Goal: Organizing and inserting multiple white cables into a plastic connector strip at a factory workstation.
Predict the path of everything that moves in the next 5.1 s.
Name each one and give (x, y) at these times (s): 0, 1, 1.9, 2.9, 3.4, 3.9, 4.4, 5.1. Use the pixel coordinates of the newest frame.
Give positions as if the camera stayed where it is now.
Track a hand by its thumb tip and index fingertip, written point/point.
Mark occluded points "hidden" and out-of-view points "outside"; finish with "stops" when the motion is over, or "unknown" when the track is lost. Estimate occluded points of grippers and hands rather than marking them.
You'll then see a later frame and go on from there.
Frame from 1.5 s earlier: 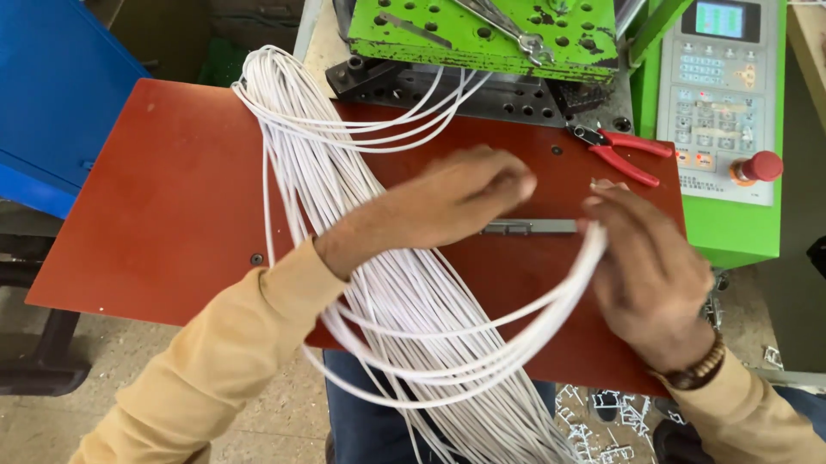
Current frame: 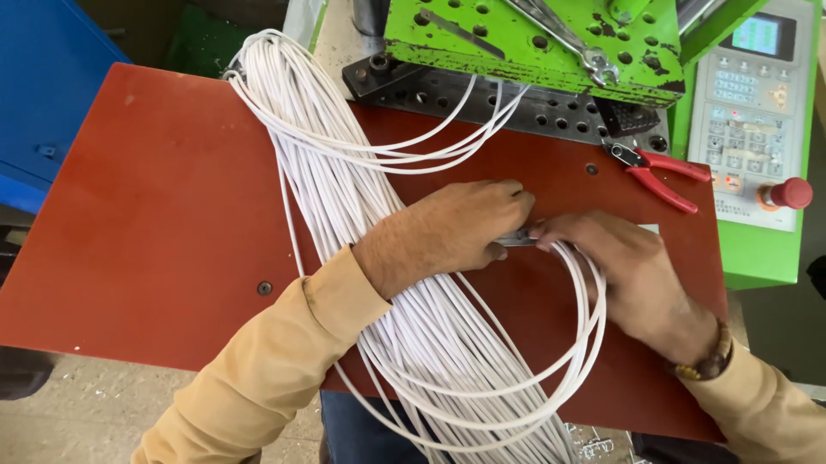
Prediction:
grey slotted connector strip: (523, 237) (525, 237) (550, 233) (568, 229) (568, 229) (560, 232) (554, 231) (553, 230)
bunch of four white cables: (549, 380) (542, 382) (555, 375) (538, 381) (538, 387) (531, 373) (532, 362) (537, 368)
left hand: (497, 259)/(516, 220) (498, 257)/(514, 217) (498, 258)/(506, 218) (496, 259)/(499, 221) (497, 252)/(500, 223) (486, 255)/(489, 227) stops
right hand: (558, 260)/(551, 235) (567, 253)/(565, 233) (582, 246)/(587, 231) (646, 384)/(646, 353) (664, 361)/(673, 298) (630, 249)/(629, 229) (603, 237)/(604, 224) (599, 246)/(601, 231)

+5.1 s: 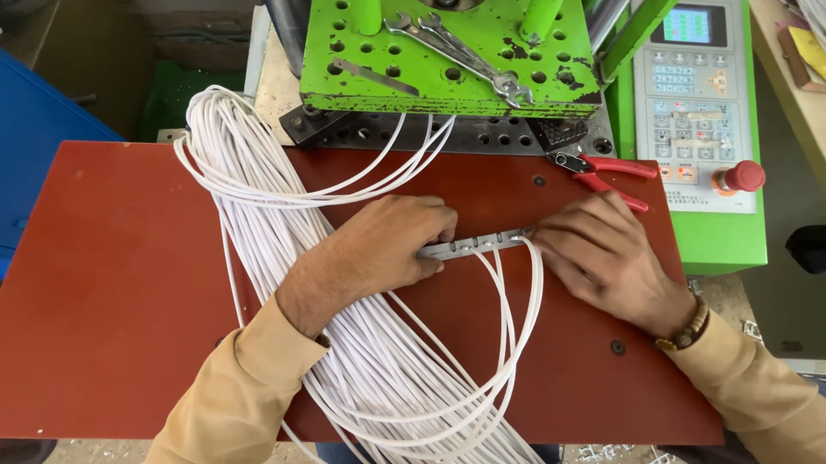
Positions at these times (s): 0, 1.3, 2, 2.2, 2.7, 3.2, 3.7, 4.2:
left hand: (437, 272)/(434, 244) (436, 277)/(434, 249) (437, 278)/(433, 249) (442, 280)/(441, 249) (449, 277)/(451, 244) (463, 284)/(452, 253) stops
right hand: (542, 251)/(540, 236) (545, 242)/(540, 227) (549, 240)/(537, 224) (561, 247)/(536, 222) (555, 257)/(547, 242) (546, 266)/(543, 247) (542, 263)/(542, 246) (550, 250)/(544, 233)

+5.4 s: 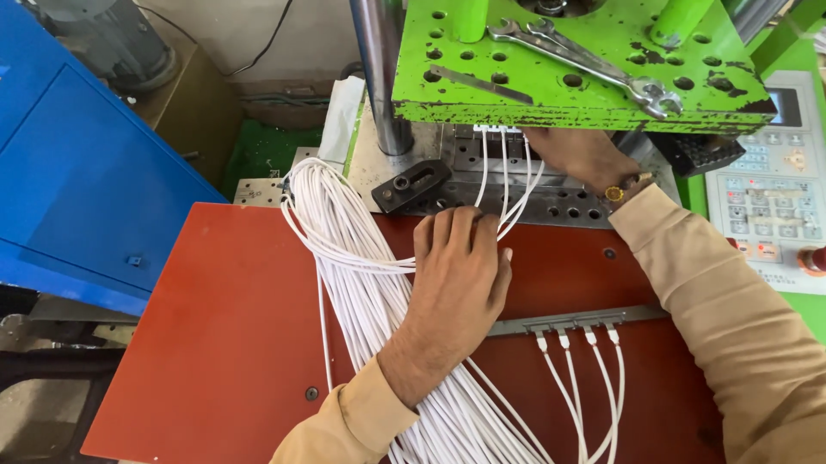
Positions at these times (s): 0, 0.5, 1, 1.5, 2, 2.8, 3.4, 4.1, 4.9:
grey slotted connector strip: hidden hidden hidden hidden (522, 264) (515, 279) stops
bunch of four white cables: (387, 266) (394, 266) (394, 275) (371, 303) (349, 390) (361, 406) (382, 398) (390, 389) (372, 388)
left hand: (506, 255)/(494, 220) (508, 262)/(494, 220) (504, 251)/(469, 205) (468, 265)/(436, 287) (364, 402)/(336, 403) (378, 413)/(341, 404) (407, 401)/(365, 405) (414, 394)/(374, 399) (381, 399)/(349, 407)
right hand: (519, 122)/(521, 104) (690, 242)/(683, 227) (561, 121)/(560, 110) (590, 127)/(585, 112) (572, 265)/(579, 246) (588, 433)/(561, 403) (596, 368)/(580, 357) (599, 338)/(585, 336) (731, 311)/(709, 295)

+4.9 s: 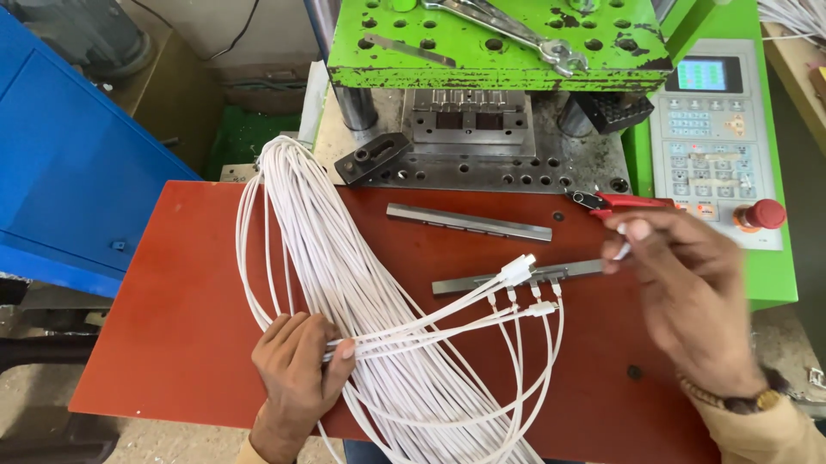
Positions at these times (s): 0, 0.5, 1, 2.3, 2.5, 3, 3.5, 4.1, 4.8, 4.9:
grey slotted connector strip: (532, 275) (532, 275) (532, 275) (511, 252) (495, 229) hidden hidden hidden hidden hidden
bunch of four white cables: (516, 406) (516, 406) (516, 406) (496, 398) (495, 366) (468, 298) (474, 284) (469, 287) stops
bunch of four white cables: (355, 347) (350, 347) (350, 344) (193, 342) stops
right hand: (642, 231)/(625, 219) (560, 318)/(552, 241) (541, 314)/(518, 284) (587, 279)/(555, 238) (571, 254)/(538, 213) (512, 122)/(508, 109) (503, 111)/(496, 94) (483, 134)/(495, 120) (494, 150)/(473, 127) (497, 147)/(480, 128)

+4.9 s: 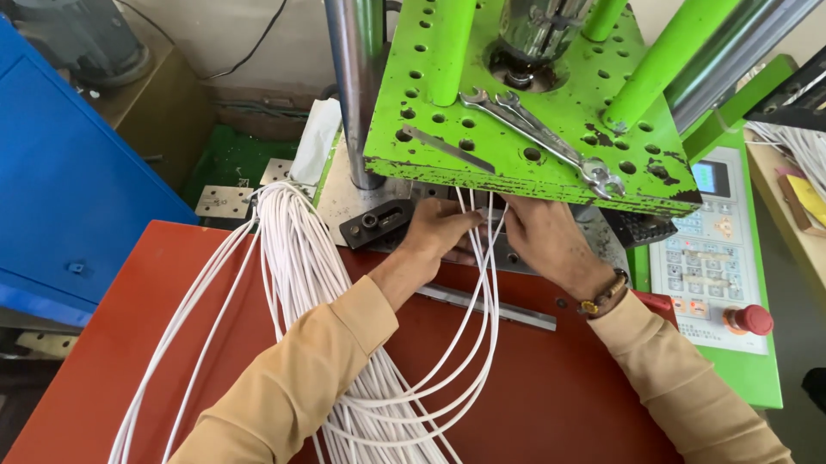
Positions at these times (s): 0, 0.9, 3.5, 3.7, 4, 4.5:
bunch of four white cables: (467, 361) (471, 347) (456, 390) (450, 377) (451, 375) (445, 358)
left hand: (482, 216)/(481, 226) (477, 191)/(472, 212) (475, 186)/(464, 186) (471, 197)/(467, 178) (473, 221)/(480, 181) (475, 218)/(482, 183)
right hand: (512, 216)/(497, 193) (525, 156)/(519, 137) unknown

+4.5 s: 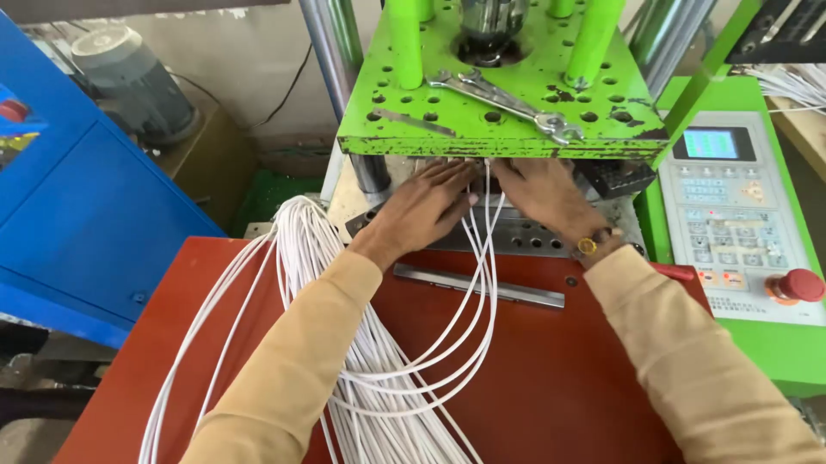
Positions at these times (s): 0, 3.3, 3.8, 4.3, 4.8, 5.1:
bunch of four white cables: (458, 345) (462, 372) stops
left hand: (470, 193)/(473, 157) outside outside outside outside outside
right hand: (486, 166)/(493, 156) outside outside outside outside outside

